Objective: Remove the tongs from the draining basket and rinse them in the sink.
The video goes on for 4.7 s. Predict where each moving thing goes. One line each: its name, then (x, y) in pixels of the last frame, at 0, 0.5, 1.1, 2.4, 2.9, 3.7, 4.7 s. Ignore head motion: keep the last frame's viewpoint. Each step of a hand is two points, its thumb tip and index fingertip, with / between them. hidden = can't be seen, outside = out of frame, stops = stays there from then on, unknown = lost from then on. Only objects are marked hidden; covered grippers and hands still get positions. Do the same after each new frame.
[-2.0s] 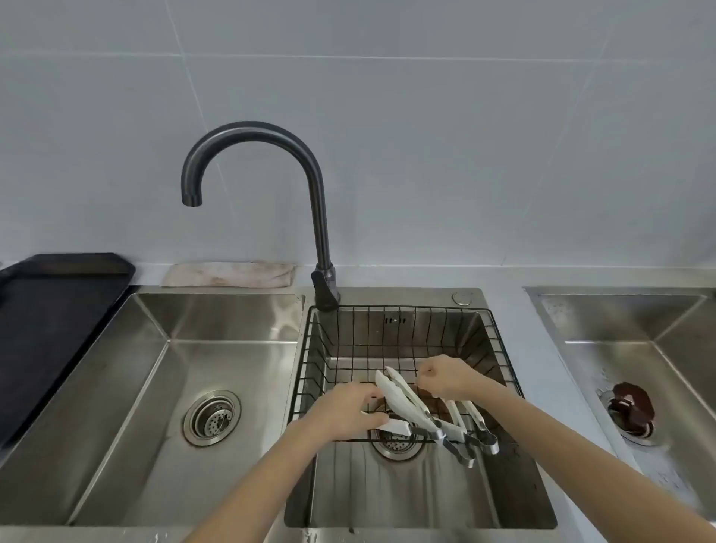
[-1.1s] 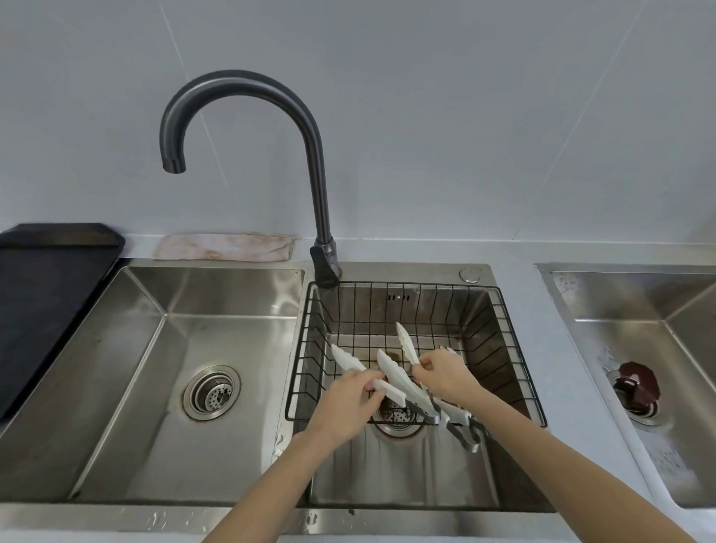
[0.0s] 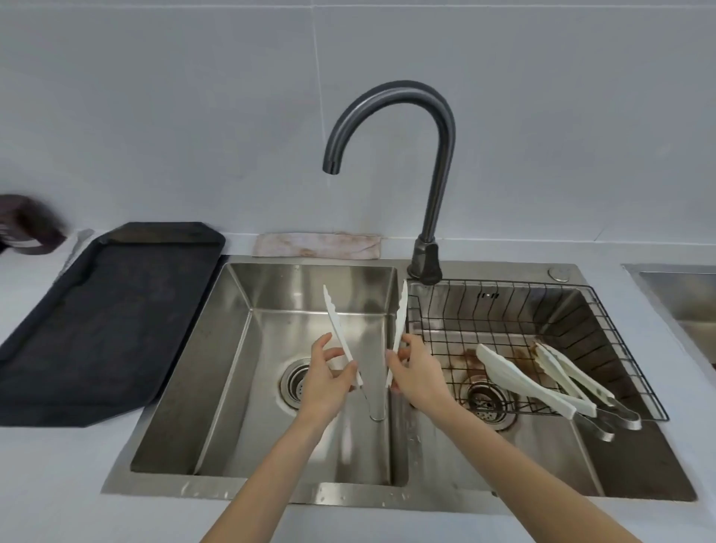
white kitchen tongs: (370, 350) (317, 342) (312, 313) (311, 314) (309, 316) (304, 312) (325, 313)
left hand: (354, 360)/(332, 332) (297, 341)/(294, 336) (290, 310)/(294, 304) (290, 312)/(291, 302) (288, 314)/(283, 302) (287, 319)/(299, 323) (308, 311)/(303, 295)
right hand: (385, 349)/(394, 335) (329, 346)/(343, 328) (415, 257)/(443, 245) (434, 257)/(441, 256) (345, 265)/(338, 269) (332, 250)/(320, 255) (359, 272)/(367, 274)

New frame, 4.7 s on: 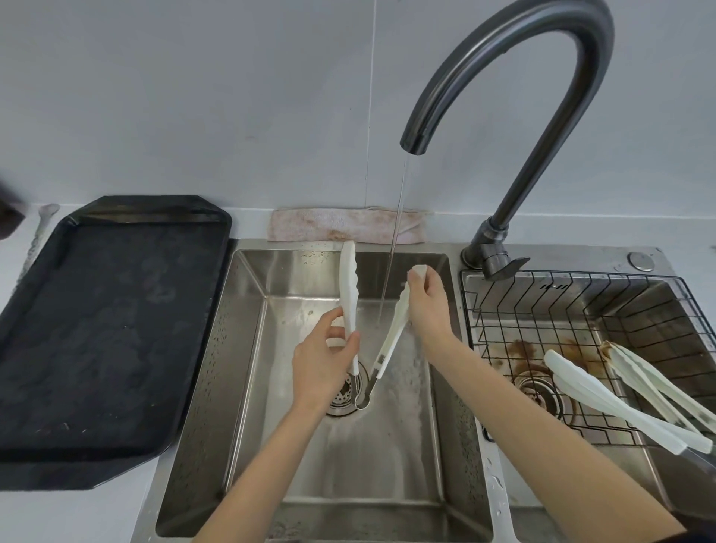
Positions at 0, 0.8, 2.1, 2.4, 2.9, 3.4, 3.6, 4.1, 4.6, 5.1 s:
white kitchen tongs: (373, 325) (379, 313) (388, 324) (371, 317) (401, 322) (412, 315) (393, 309) (397, 282) (392, 358) (384, 408)
left hand: (355, 327)/(345, 303) (373, 323)/(370, 300) (377, 326)/(391, 324) (385, 317)/(396, 324) (345, 233)/(371, 231) (387, 227)/(407, 232) (369, 217)/(391, 228) (360, 200)/(398, 196) (369, 321)/(347, 298) (359, 372)/(345, 346)
right hand: (414, 273)/(417, 270) (390, 256)/(369, 254) (401, 235)/(390, 239) (384, 259)/(376, 263) (433, 265)/(421, 275) (434, 266)/(424, 275) (407, 242)/(385, 255) (398, 220)/(388, 203) (420, 292)/(410, 296) (410, 352)/(402, 353)

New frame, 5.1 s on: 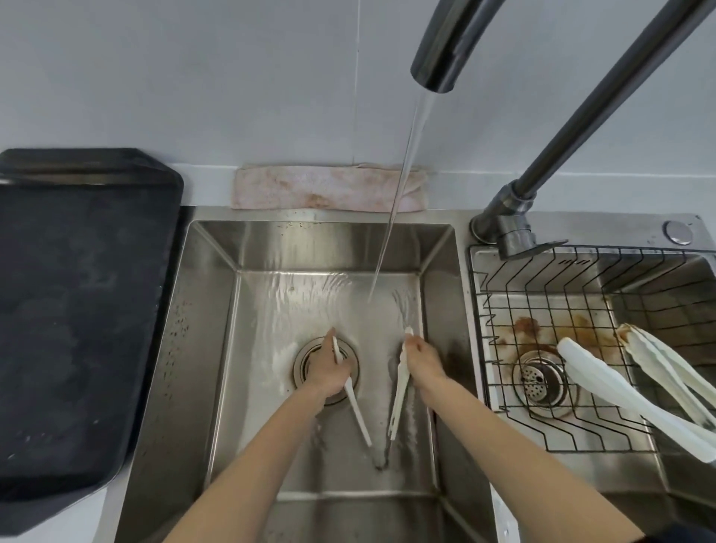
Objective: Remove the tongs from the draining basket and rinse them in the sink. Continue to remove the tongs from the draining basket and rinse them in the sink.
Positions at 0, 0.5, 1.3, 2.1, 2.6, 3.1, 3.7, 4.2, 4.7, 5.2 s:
white kitchen tongs: (376, 395) (375, 406) stops
white kitchen tongs: (654, 392) (654, 392) (654, 392) (650, 396) (615, 385) (607, 385) (606, 357) (487, 351) (363, 351) (354, 318)
left hand: (348, 361)/(332, 329) (343, 380)/(351, 368) (405, 347)/(394, 306) (656, 392)/(621, 364) (671, 387)/(615, 370) (646, 403)/(602, 369) (637, 357)/(607, 350) (474, 373)/(482, 368) (325, 363)/(332, 362) (314, 320)/(306, 308)
right hand: (405, 335)/(396, 335) (402, 356)/(401, 351) (464, 344)/(472, 292) (688, 369)/(670, 357) (684, 376)/(668, 348) (696, 360)/(682, 350) (692, 341)/(684, 302) (558, 349)/(557, 303) (393, 304)/(396, 284) (383, 247)/(378, 242)

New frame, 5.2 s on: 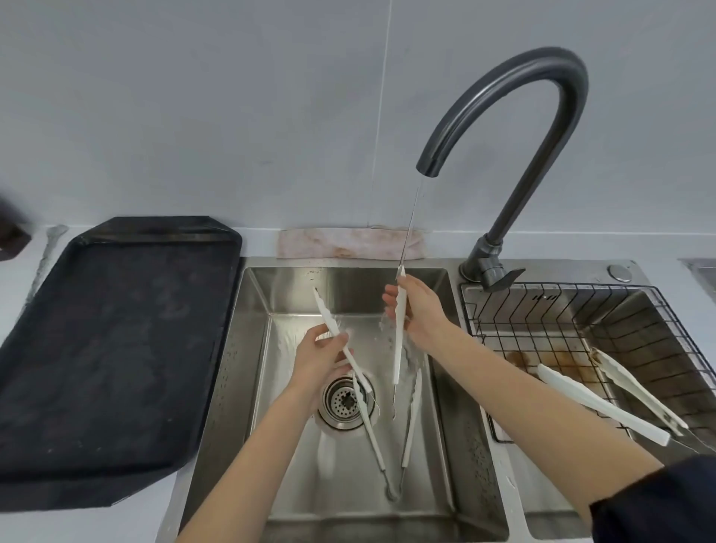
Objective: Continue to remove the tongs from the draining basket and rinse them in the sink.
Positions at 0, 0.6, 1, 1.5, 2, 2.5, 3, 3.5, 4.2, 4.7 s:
white kitchen tongs: (373, 341) (364, 333) (368, 333) (396, 343) (424, 327) (419, 332) (418, 326) (401, 321) (423, 322) (412, 321)
left hand: (347, 333)/(339, 325) (339, 318)/(339, 322) (340, 322)/(350, 331) (367, 296)/(363, 293) (405, 275)/(417, 279) (407, 254)/(422, 275) (399, 278)/(406, 271) (382, 296)/(391, 286) (387, 270)/(405, 278) (403, 258)/(400, 262)
right hand: (396, 278)/(392, 276) (385, 275)/(377, 279) (383, 253)/(378, 267) (441, 274)/(424, 283) (460, 262)/(444, 276) (451, 267)/(443, 279) (451, 256)/(421, 282) (387, 245)/(388, 233) (426, 237)/(413, 258) (438, 269)/(438, 266)

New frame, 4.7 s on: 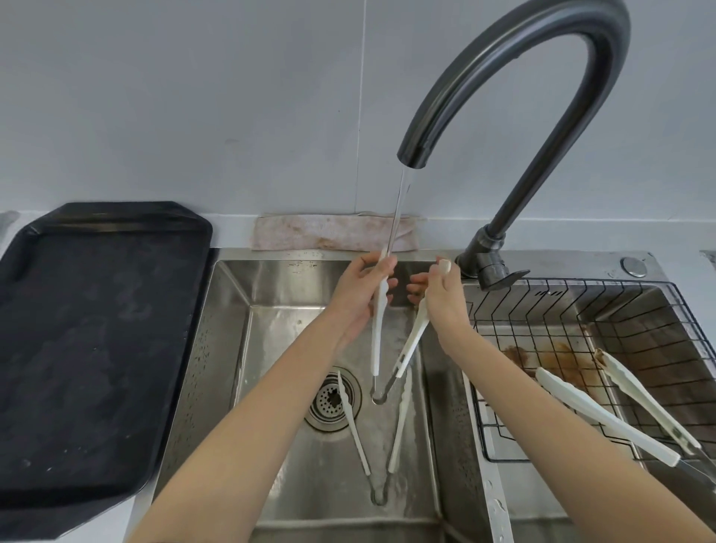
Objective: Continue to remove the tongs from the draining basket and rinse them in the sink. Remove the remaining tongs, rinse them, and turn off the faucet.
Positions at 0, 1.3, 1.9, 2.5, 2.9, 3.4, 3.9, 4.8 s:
white kitchen tongs: (398, 327) (378, 449) (377, 446) (370, 425) stops
white kitchen tongs: (634, 412) (634, 412) (634, 412) (634, 412) (634, 412) (634, 412) (617, 410) (587, 396)
left hand: (389, 256)/(386, 260) (333, 390)/(337, 388) (336, 400)/(330, 396) (341, 402)/(352, 392) (350, 370)/(347, 350) (495, 342)/(483, 311) (592, 399)/(575, 403) (586, 375)/(567, 374)
right hand: (430, 267)/(431, 261) (410, 400)/(424, 395) (401, 401)/(417, 405) (394, 403)/(415, 382) (396, 384)/(407, 353) (535, 347)/(538, 315) (634, 381)/(632, 372) (623, 371)/(616, 359)

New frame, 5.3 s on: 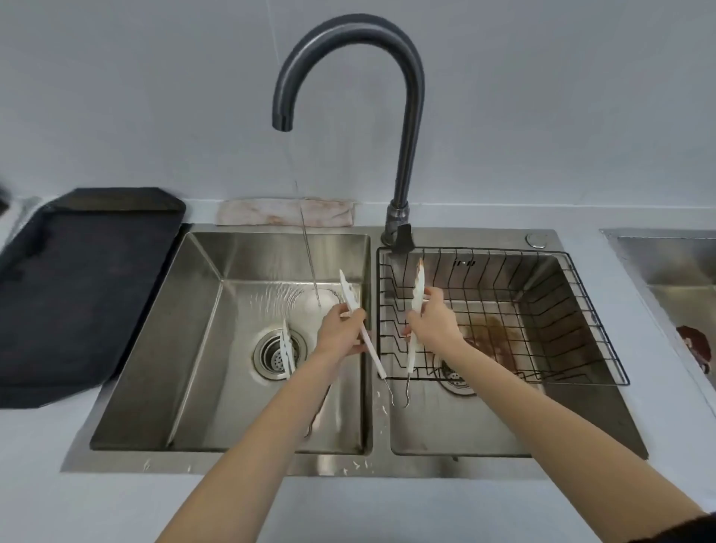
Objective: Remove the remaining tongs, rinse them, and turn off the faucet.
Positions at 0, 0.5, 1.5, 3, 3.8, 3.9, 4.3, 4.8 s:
white kitchen tongs: (390, 330) (309, 315) (282, 293) (331, 300) (338, 296) (333, 293) (322, 299) (326, 297)
left hand: (361, 311)/(358, 306) (271, 290)/(276, 285) (246, 263)/(244, 257) (300, 262)/(308, 257) (312, 253)/(323, 263) (309, 254)/(321, 262) (294, 248)/(306, 255) (312, 250)/(322, 242)
right hand: (411, 310)/(420, 291) (322, 268)/(323, 279) (294, 238)/(290, 244) (360, 223)/(342, 236) (340, 201)/(342, 213) (324, 219)/(340, 218) (340, 268)/(347, 249) (344, 274)/(353, 268)

